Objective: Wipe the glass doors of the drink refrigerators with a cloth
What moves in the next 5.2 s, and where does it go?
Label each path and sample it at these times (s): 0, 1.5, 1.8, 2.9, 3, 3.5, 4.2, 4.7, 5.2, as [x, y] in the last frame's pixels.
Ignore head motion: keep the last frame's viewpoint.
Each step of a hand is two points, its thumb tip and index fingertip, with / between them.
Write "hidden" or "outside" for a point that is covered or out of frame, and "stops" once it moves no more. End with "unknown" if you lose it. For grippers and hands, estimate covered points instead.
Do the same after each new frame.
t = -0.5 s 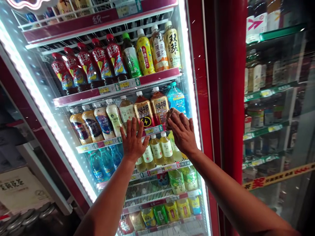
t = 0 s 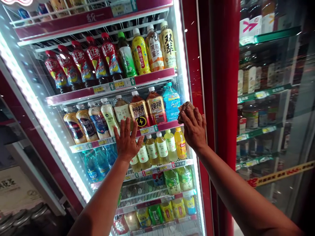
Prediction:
brown cleaning cloth: [185, 110] [190, 122] [178, 129] [162, 129] [160, 126] [148, 129] [129, 140] [118, 140] [103, 143]
right hand: [185, 120]/[181, 109] [189, 132]/[186, 121] [181, 140]/[174, 130] [162, 140]/[159, 128] [158, 138]/[156, 125] [147, 142]/[146, 130] [130, 152]/[127, 141] [117, 152]/[116, 141] [103, 155]/[101, 144]

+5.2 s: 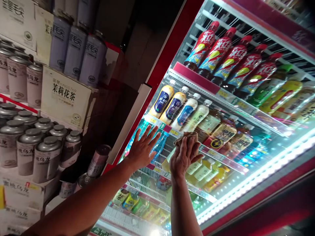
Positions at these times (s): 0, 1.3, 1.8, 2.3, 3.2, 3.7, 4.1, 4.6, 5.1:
brown cleaning cloth: [188, 138] [151, 122] [133, 103] [139, 116] [146, 132] [174, 131] [188, 142] [206, 150] [222, 161]
left hand: [156, 151]/[161, 133] [142, 159]/[140, 144] [144, 168]/[145, 166] [132, 149]/[135, 130] [151, 152]/[151, 128] [154, 145]/[152, 124] [157, 145]/[159, 129] [165, 156]/[163, 141] [170, 159]/[167, 145]
right hand: [178, 147]/[183, 136] [144, 134]/[136, 124] [138, 121]/[130, 109] unknown

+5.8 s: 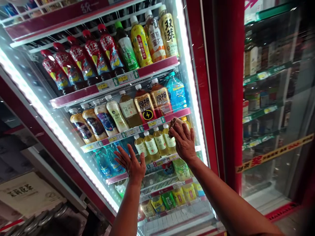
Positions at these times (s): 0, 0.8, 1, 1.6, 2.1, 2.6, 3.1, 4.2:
brown cleaning cloth: [175, 125] [197, 119] [205, 107] [206, 117] [197, 127] [183, 131] [172, 137] [146, 140]
left hand: [142, 153]/[128, 145] [154, 146]/[140, 137] [158, 147]/[140, 138] [157, 149]/[141, 139] [157, 154]/[146, 143] [156, 161]/[150, 147] [151, 167]/[148, 152] [123, 173]/[116, 159]
right hand: [176, 136]/[171, 127] [196, 129]/[193, 119] [201, 121]/[199, 110] [203, 130]/[200, 118] [197, 137]/[193, 127] [183, 141]/[178, 130] [173, 147]/[167, 137] [144, 154]/[141, 142]

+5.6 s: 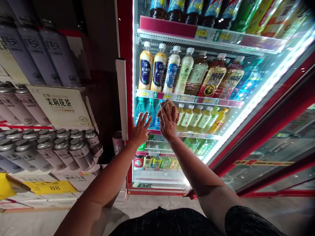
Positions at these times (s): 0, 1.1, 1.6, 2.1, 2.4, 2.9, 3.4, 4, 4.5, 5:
brown cleaning cloth: [167, 108] [139, 106] [133, 117] [146, 114] [154, 121] [172, 120] [194, 121] [212, 121] [225, 122] [239, 120]
left hand: [149, 131]/[152, 116] [141, 131]/[137, 117] [138, 138]/[131, 125] [147, 141]/[135, 124] [153, 132]/[145, 117] [158, 130]/[153, 119] [169, 131]/[166, 120] [178, 133]/[175, 122] [184, 135]/[183, 123] [186, 137]/[181, 123]
right hand: [162, 119]/[162, 108] [139, 118]/[133, 110] [135, 126]/[127, 119] [146, 128]/[140, 119] [154, 130]/[149, 121] [171, 130]/[167, 121] [188, 130]/[189, 120] [203, 131]/[208, 120] [216, 133]/[221, 122] [232, 130]/[236, 120]

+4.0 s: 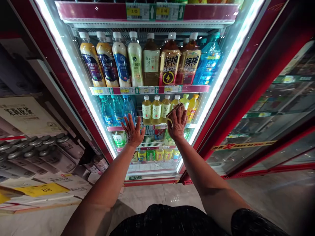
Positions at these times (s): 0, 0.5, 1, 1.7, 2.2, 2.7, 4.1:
brown cleaning cloth: [176, 111] [191, 110] [205, 106] [210, 123] [204, 123] [201, 122] [173, 124]
left hand: [143, 128]/[139, 116] [152, 129]/[149, 117] [155, 130]/[148, 117] [166, 132]/[161, 118] [164, 134]/[162, 120] [163, 137]/[162, 122] [151, 143]/[156, 131]
right hand: [169, 122]/[172, 111] [183, 122]/[186, 111] [199, 118]/[202, 107] [199, 128]/[210, 118] [195, 130]/[202, 120] [192, 130]/[198, 121] [167, 132]/[169, 123]

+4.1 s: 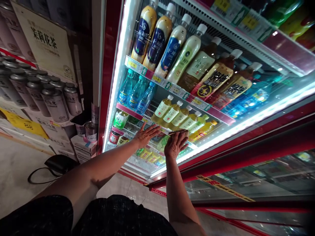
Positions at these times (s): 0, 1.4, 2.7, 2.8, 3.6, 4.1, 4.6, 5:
brown cleaning cloth: [179, 134] [159, 119] [137, 108] [135, 104] [117, 97] [116, 99] [123, 101] [132, 109]
left hand: [149, 140]/[160, 131] [129, 124]/[135, 110] [120, 121]/[124, 108] [117, 120]/[121, 106] [109, 122]/[108, 107] [110, 123]/[108, 108] [113, 121]/[110, 106] [119, 122]/[116, 107]
right hand: [170, 138]/[176, 131] [150, 125]/[155, 118] [129, 115]/[130, 107] [127, 112]/[129, 103] [114, 107]/[109, 96] [114, 110]/[107, 99] [120, 114]/[114, 103] [128, 120]/[124, 110]

